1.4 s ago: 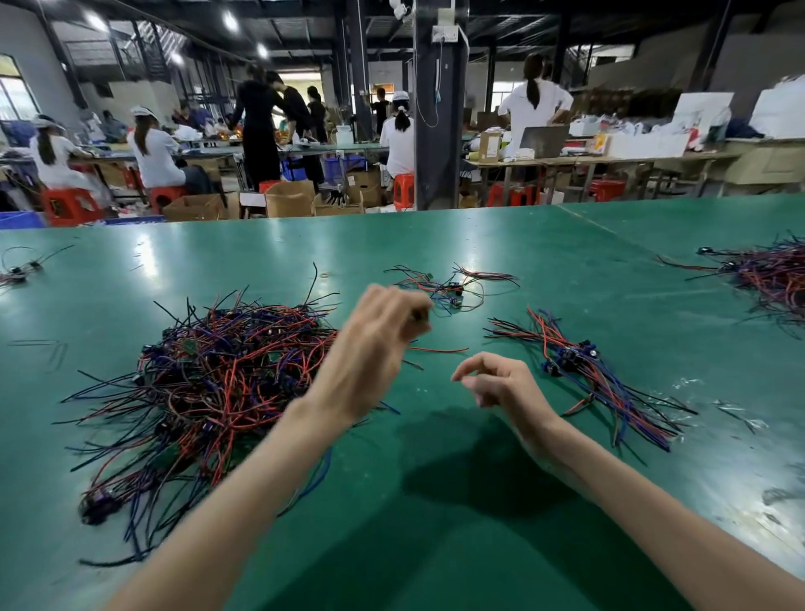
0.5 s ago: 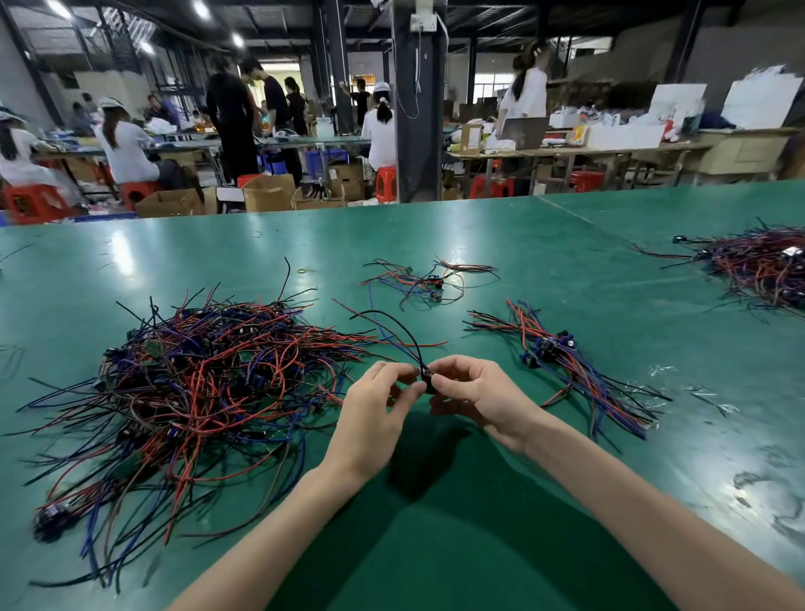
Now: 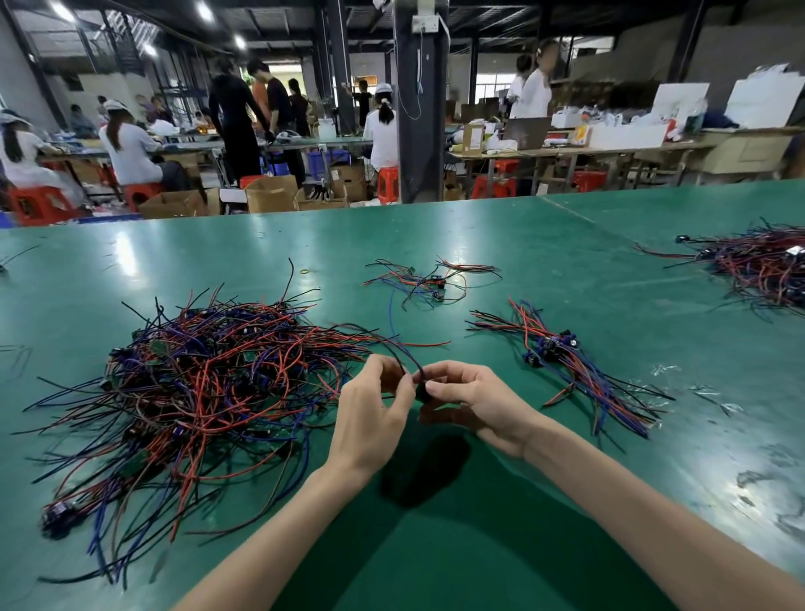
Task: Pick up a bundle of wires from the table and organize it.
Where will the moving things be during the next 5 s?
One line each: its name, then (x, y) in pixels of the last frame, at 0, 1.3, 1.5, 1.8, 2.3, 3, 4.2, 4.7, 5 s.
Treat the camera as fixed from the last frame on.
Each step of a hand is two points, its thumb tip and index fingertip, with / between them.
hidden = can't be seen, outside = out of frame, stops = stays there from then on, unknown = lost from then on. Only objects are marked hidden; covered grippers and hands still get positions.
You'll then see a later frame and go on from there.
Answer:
red, blue and black wire harness with small module: (421, 385) (473, 357) (474, 353) (475, 354) (436, 391) (418, 410) (408, 417) stops
left hand: (408, 376)/(405, 379) (431, 394)/(441, 390) (411, 385)/(425, 377) (385, 385)/(392, 368) (435, 398)/(434, 389) (430, 399)/(428, 406) (422, 404)/(422, 414) (417, 408)/(420, 419) (423, 403)/(421, 413)
right hand: (422, 390)/(412, 383) (465, 334)/(468, 346) (471, 331)/(472, 347) (478, 333)/(483, 335) (423, 383)/(438, 384) (426, 372)/(434, 380) (486, 334)/(489, 342) (481, 335)/(476, 340) (480, 343)/(488, 349)

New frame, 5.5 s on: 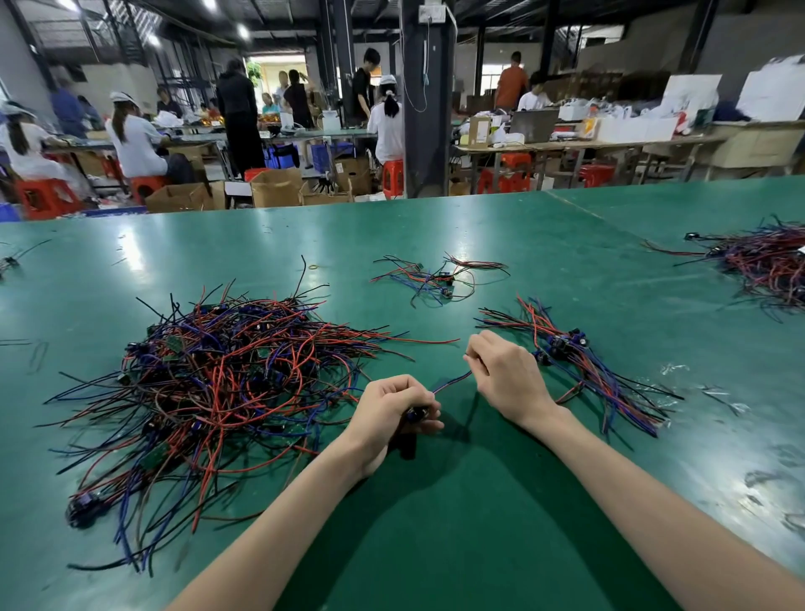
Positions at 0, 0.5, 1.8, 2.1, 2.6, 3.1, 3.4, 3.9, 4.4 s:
red, blue and black wire harness with small module: (415, 412) (409, 411) (421, 420) (416, 419) (408, 392) (411, 380) (426, 373) (421, 363) (421, 358)
left hand: (431, 399)/(429, 409) (424, 401)/(415, 410) (439, 409)/(426, 417) (433, 407)/(421, 415) (422, 369)/(418, 381) (416, 356)/(411, 367) (431, 370)/(433, 371) (425, 378)/(425, 360) (424, 373)/(424, 366)
right hand: (467, 353)/(476, 359) (478, 349)/(488, 358) (491, 339)/(498, 342) (485, 338)/(494, 340) (447, 377)/(435, 376) (407, 402)/(406, 401) (419, 389)/(416, 395) stops

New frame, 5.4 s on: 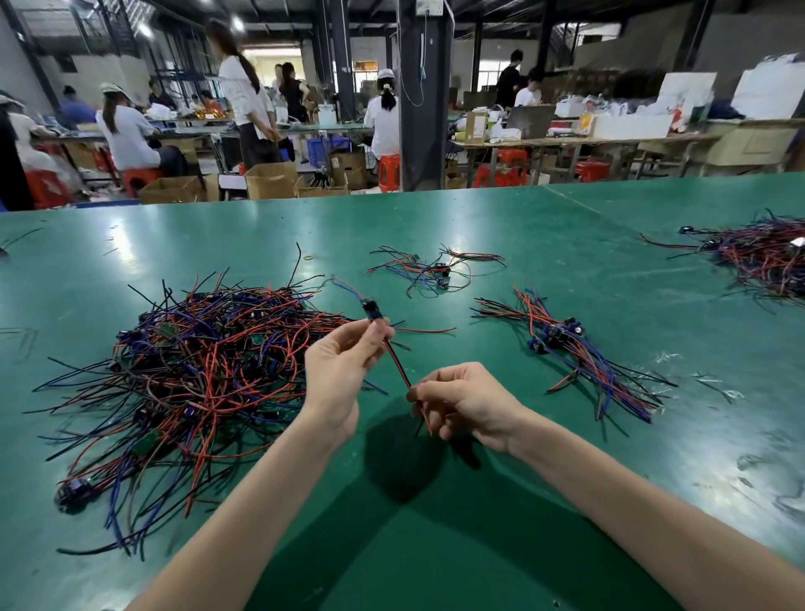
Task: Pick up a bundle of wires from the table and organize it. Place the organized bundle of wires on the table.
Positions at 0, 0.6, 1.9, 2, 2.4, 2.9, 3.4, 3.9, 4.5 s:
red, blue and black wire harness with small module: (374, 312) (371, 306) (375, 335) (370, 334) (343, 313) (370, 313) (338, 317) (371, 324) (473, 270)
left hand: (381, 327)/(385, 325) (378, 317)/(385, 320) (376, 344)/(377, 348) (374, 343)/(377, 349) (355, 320)/(359, 326) (381, 321)/(384, 325) (346, 323)/(348, 328) (379, 331)/(382, 337) (422, 354)/(432, 353)
right hand: (410, 394)/(412, 401) (423, 398)/(421, 398) (408, 399)/(390, 385) (410, 404)/(391, 392) (433, 410)/(417, 409) (446, 400)/(431, 397) (429, 408)/(416, 401) (436, 415)/(419, 409) (471, 312)/(466, 314)

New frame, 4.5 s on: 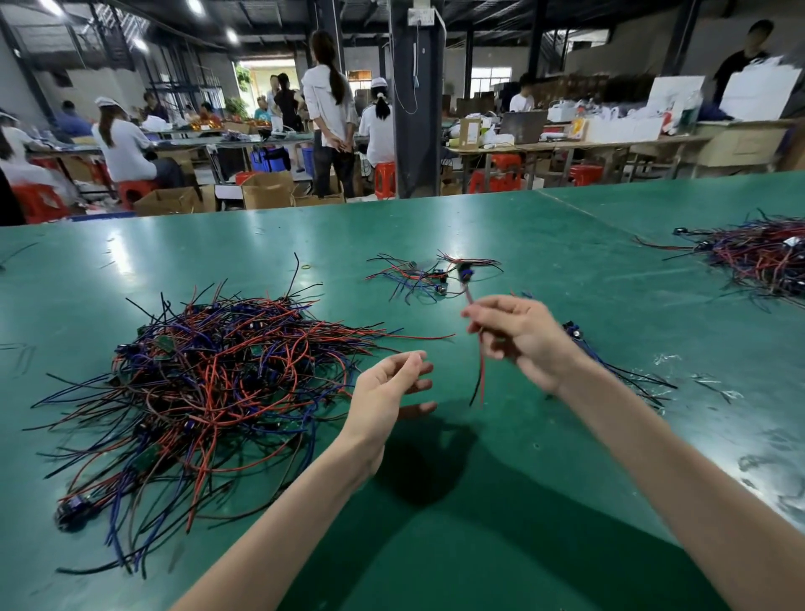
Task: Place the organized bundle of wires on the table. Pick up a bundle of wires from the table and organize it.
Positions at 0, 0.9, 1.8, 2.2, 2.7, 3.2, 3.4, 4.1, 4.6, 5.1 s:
red, blue and black wire harness with small module: (467, 275) (570, 335) hidden hidden hidden hidden hidden hidden hidden hidden
loose red wire: hidden hidden hidden hidden (250, 324) (359, 281) (368, 283) (398, 292) stops
wire harness with green board and black connector: hidden hidden hidden hidden hidden hidden hidden (245, 306) (230, 302) (280, 270)
left hand: (418, 358)/(429, 358) (440, 389)/(447, 378) (222, 322)/(233, 299) (224, 347)/(223, 343) (247, 312)/(253, 314) (354, 273)/(362, 285) (381, 263)/(374, 278) (234, 316)/(239, 309) (232, 290)/(239, 296) (281, 236)/(286, 243)
right hand: (466, 315)/(462, 318) (588, 350)/(591, 345) (499, 377)/(483, 371) (477, 366)/(477, 367) stops

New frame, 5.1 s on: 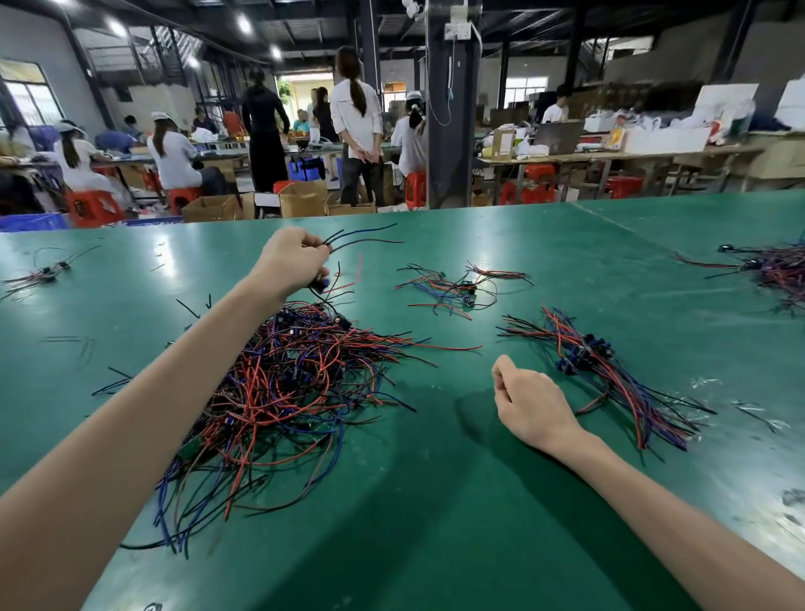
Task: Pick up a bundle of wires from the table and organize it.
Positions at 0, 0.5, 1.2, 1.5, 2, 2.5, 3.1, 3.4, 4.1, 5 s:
wire harness with green board and black connector: (320, 280) (304, 291) (335, 285) (427, 329) (457, 368) (487, 347) (488, 349) (466, 360) (469, 262) hidden
left hand: (322, 248)/(326, 255) (313, 277)/(310, 255) (328, 300)/(335, 258) (414, 334)/(432, 306) (430, 364)/(452, 343) (396, 340)/(412, 346) (435, 392)/(431, 386) (457, 376)/(457, 366) (443, 371)/(434, 354) (419, 388)/(422, 390)
right hand: (506, 382)/(504, 383) (510, 381)/(509, 383) (505, 383)/(504, 383) (470, 352)/(480, 324) (454, 381)/(451, 363) (484, 348)/(473, 346) (488, 351)/(478, 349) (472, 367)/(464, 355) (460, 251)/(460, 246) (329, 326)/(320, 321)

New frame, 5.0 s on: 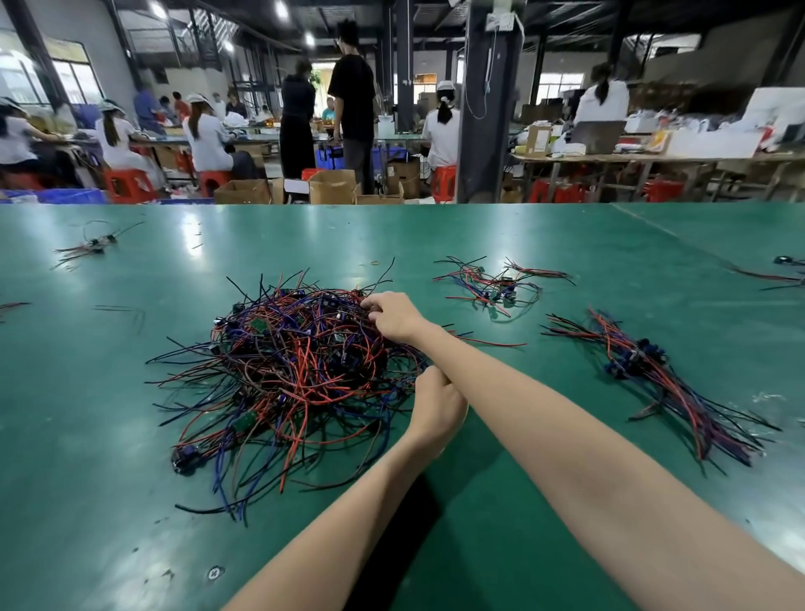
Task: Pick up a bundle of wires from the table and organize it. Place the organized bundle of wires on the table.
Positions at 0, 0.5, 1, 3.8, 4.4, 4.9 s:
dark wire piece with small connector: hidden (344, 305) (350, 272) hidden hidden hidden
red, blue and black wire harness with small module: hidden hidden hidden (327, 337) (328, 278) (446, 276)
left hand: (470, 381)/(472, 383) (459, 374)/(463, 376) (456, 371)/(468, 372) unknown
right hand: (374, 314)/(363, 308) (348, 300)/(335, 300) (354, 264)/(348, 258) (320, 335)/(340, 341) (313, 281)/(314, 260) (439, 259)/(427, 251)

